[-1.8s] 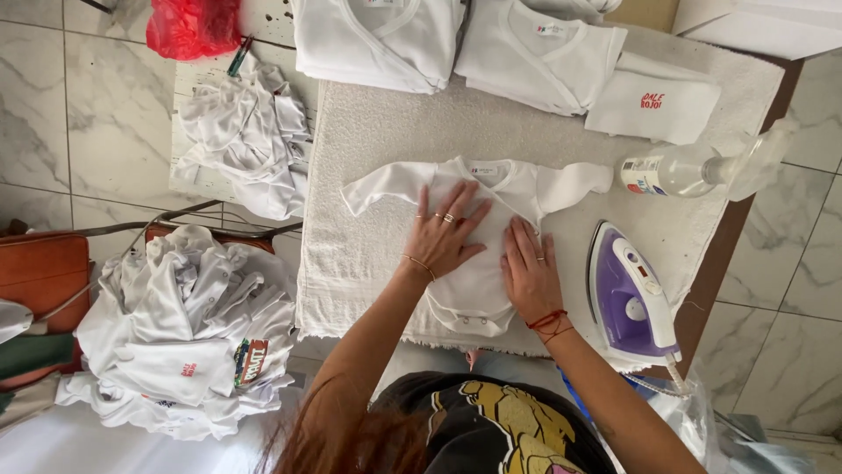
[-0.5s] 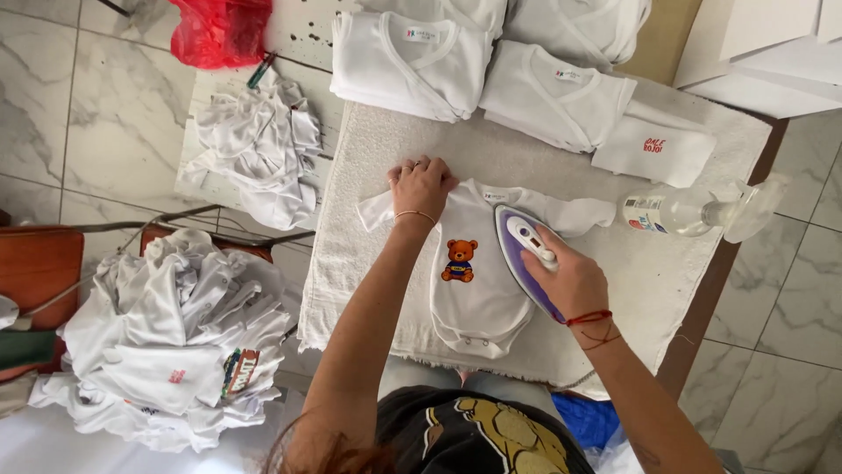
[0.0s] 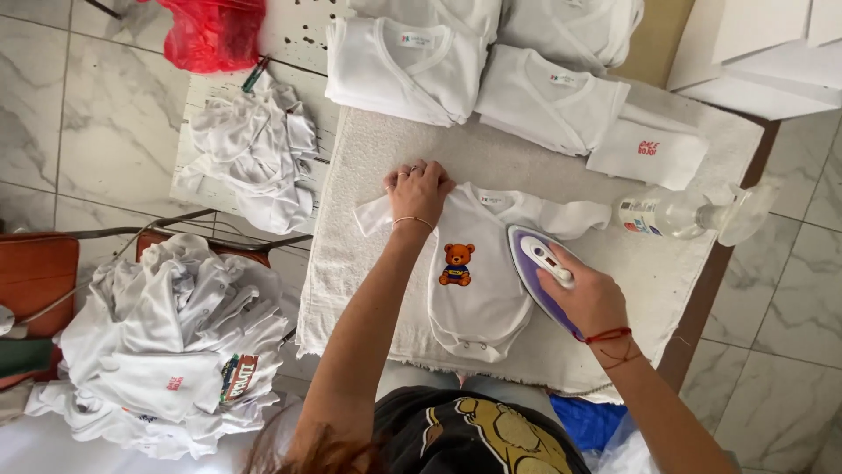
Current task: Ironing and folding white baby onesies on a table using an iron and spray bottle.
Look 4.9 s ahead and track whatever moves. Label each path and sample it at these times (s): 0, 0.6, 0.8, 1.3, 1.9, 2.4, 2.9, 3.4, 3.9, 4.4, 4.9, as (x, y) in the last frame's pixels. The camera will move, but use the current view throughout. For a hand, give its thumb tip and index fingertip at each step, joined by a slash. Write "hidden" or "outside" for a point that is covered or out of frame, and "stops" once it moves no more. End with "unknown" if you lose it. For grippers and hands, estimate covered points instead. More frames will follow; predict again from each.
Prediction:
purple and white iron: (547, 274) (575, 302) (491, 264) (375, 203) (557, 287) (667, 347) stops
white onesie with teddy bear print: (479, 266) (479, 269) (471, 272) (472, 272) (472, 272) (492, 270) (502, 271) (478, 290) (473, 267) stops
left hand: (450, 187)/(438, 181) (365, 198)/(354, 194) (354, 204)/(337, 216) (310, 238)/(310, 236) (392, 230)/(388, 220) (416, 202)/(413, 197) (387, 217)/(396, 212) (403, 350)/(397, 344) (505, 346)/(523, 320) (481, 346)/(467, 329) (492, 352)/(507, 330)
right hand: (539, 276)/(551, 249) (568, 299)/(583, 271) (490, 265)/(490, 227) (371, 208)/(359, 185) (557, 279)/(569, 250) (617, 277)/(619, 275) (658, 230)/(651, 226) (579, 381)/(582, 367) (576, 349)/(576, 329) (529, 353)/(529, 335) (502, 330)/(495, 312)

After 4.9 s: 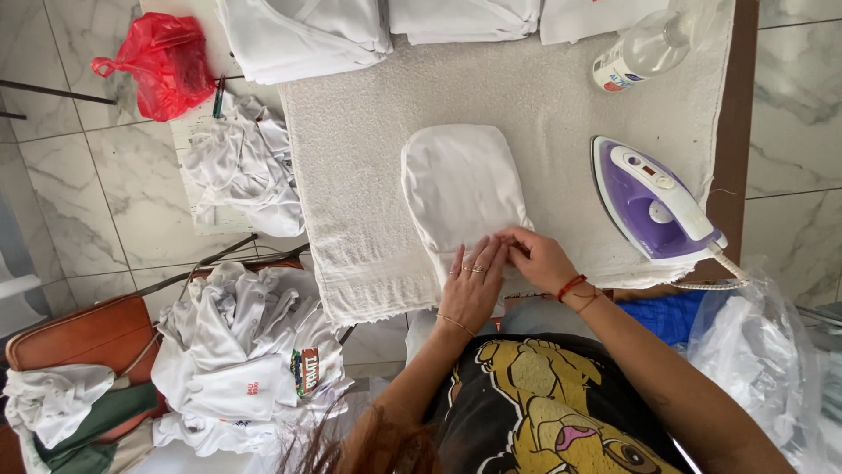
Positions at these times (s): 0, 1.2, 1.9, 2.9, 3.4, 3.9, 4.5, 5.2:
white onesie with teddy bear print: (464, 200) (480, 222) (476, 231) (479, 231) (478, 224) (476, 223) (475, 200) (476, 200)
left hand: (501, 273)/(508, 246) (424, 188)/(423, 190) (440, 238)/(450, 230) (416, 208)/(417, 191) (400, 191)/(413, 199) (465, 283)/(470, 231) (419, 191)/(414, 191) (426, 190)/(408, 175)
right hand: (507, 249)/(495, 234) (499, 160)/(497, 150) (508, 220)/(500, 212) (502, 191)/(498, 173) (533, 170)/(513, 169) (511, 257)/(491, 217) (520, 171)/(521, 187) (505, 160)/(531, 148)

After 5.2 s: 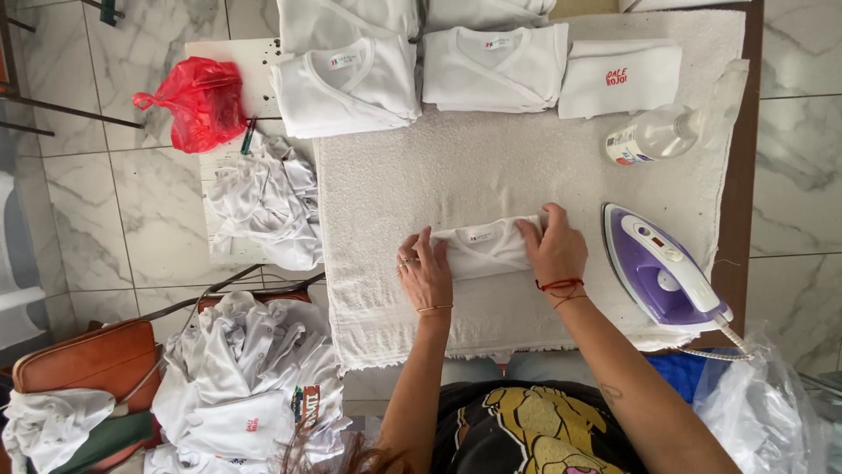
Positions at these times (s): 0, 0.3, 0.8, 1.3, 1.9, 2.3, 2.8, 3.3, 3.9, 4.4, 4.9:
white onesie with teddy bear print: (485, 248) (486, 244) (488, 248) (507, 90) (487, 74) stops
plain white wrap onesie: hidden hidden hidden hidden hidden (267, 217) (250, 217) (265, 215) (252, 241) (446, 360) (506, 348)
left hand: (443, 242)/(427, 227) (476, 256)/(461, 226) (454, 264)/(428, 255) (451, 94)/(420, 89) (280, 247)/(280, 241) (269, 222)/(260, 230) (237, 222)/(234, 226) (255, 217)/(254, 222) (218, 286)/(200, 286) (402, 379)/(406, 360) (402, 367)/(393, 361)
right hand: (519, 219)/(545, 210) (491, 275)/(485, 243) (525, 251)/(548, 236) (558, 87)/(587, 76) (362, 209)/(355, 207) (340, 241)/(326, 226) (345, 247)/(329, 232) (352, 244)/(332, 229) (356, 253)/(343, 226) (485, 320)/(477, 302) (628, 339)/(627, 345)

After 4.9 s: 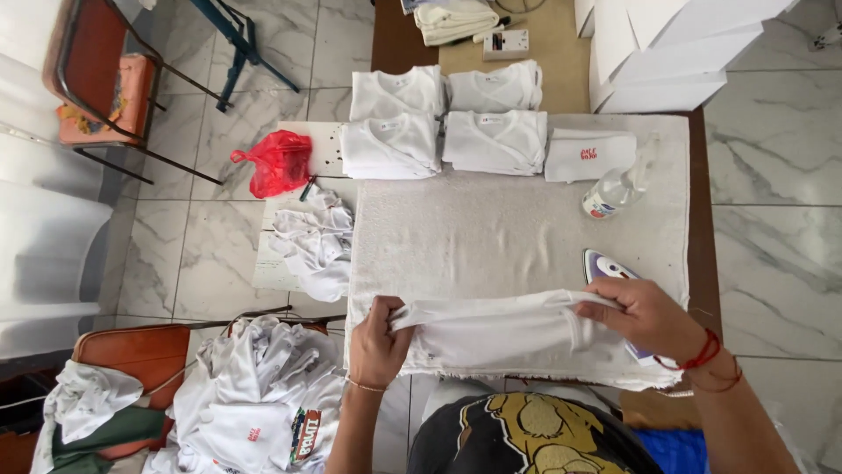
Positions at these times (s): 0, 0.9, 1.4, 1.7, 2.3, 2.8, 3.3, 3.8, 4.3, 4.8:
purple and white iron: (618, 287) (618, 287) (618, 287) (631, 318) (505, 305) (492, 302) (514, 292) (500, 288) (512, 273) (517, 273)
plain white wrap onesie: (493, 329) (477, 266) (486, 267) (486, 263) (489, 265) (488, 257) (483, 260) (478, 262) stops
left hand: (407, 320)/(402, 312) (517, 329)/(508, 322) (516, 344)/(520, 335) (519, 319)/(517, 321) (489, 222)/(484, 216) (463, 214)/(462, 211) (454, 231)/(441, 220) (434, 238)/(419, 233) (440, 301)/(432, 307) (448, 311)/(435, 305)
right hand: (581, 306)/(584, 316) (567, 288)/(567, 274) (614, 246)/(623, 238) (617, 299)/(646, 287) (496, 287)/(513, 265) (478, 281)/(493, 259) (504, 266)/(527, 248) (488, 264)/(495, 241) (494, 258)/(495, 229) (498, 253)/(508, 232)

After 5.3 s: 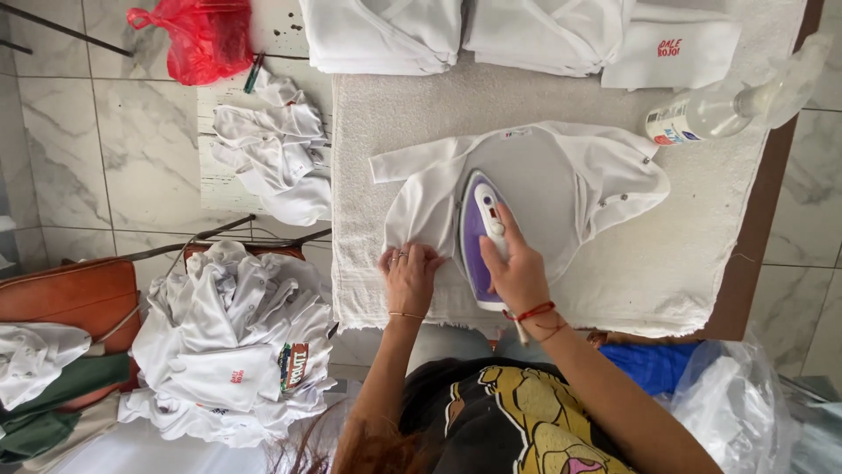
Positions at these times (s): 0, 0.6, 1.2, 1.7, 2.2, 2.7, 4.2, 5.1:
purple and white iron: (488, 240) (554, 214) (489, 215) (529, 212) (529, 239) (508, 277) (726, 244) (708, 232)
left hand: (446, 259)/(429, 258) (446, 256)/(432, 255) (445, 256)/(433, 255) (507, 295)/(503, 299) (523, 304)/(520, 308) (495, 322)/(491, 324) (525, 268)/(519, 275) (480, 241)/(472, 251)
right hand: (484, 241)/(497, 206) (548, 209)/(569, 181) (479, 209)/(487, 171) (530, 220)/(514, 185) (532, 260)/(505, 231) (495, 288)/(486, 249) (726, 240)/(740, 211) (559, 246)/(558, 239)

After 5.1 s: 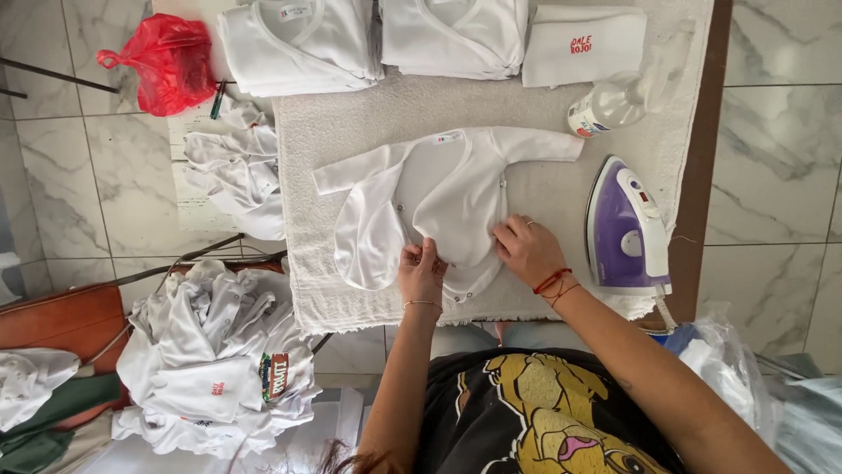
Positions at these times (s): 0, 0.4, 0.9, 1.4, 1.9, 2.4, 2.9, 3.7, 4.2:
purple and white iron: (626, 226) (626, 226) (626, 226) (626, 226) (626, 226) (626, 226) (626, 226) (591, 243) (466, 171)
left hand: (425, 242)/(420, 252) (434, 254)/(431, 234) (435, 242)/(435, 239) (424, 233)/(411, 202) (440, 258)/(420, 246) (446, 245)/(444, 256) (433, 259)/(424, 269) (423, 242)/(418, 250) (421, 245)/(414, 248)
right hand: (502, 242)/(499, 234) (527, 243)/(528, 244) (469, 141)/(473, 135) (478, 126)/(477, 118) (500, 256)/(499, 249) (488, 249)/(489, 232) (507, 243)/(510, 251) (590, 254)/(621, 216) (462, 174)/(493, 134)

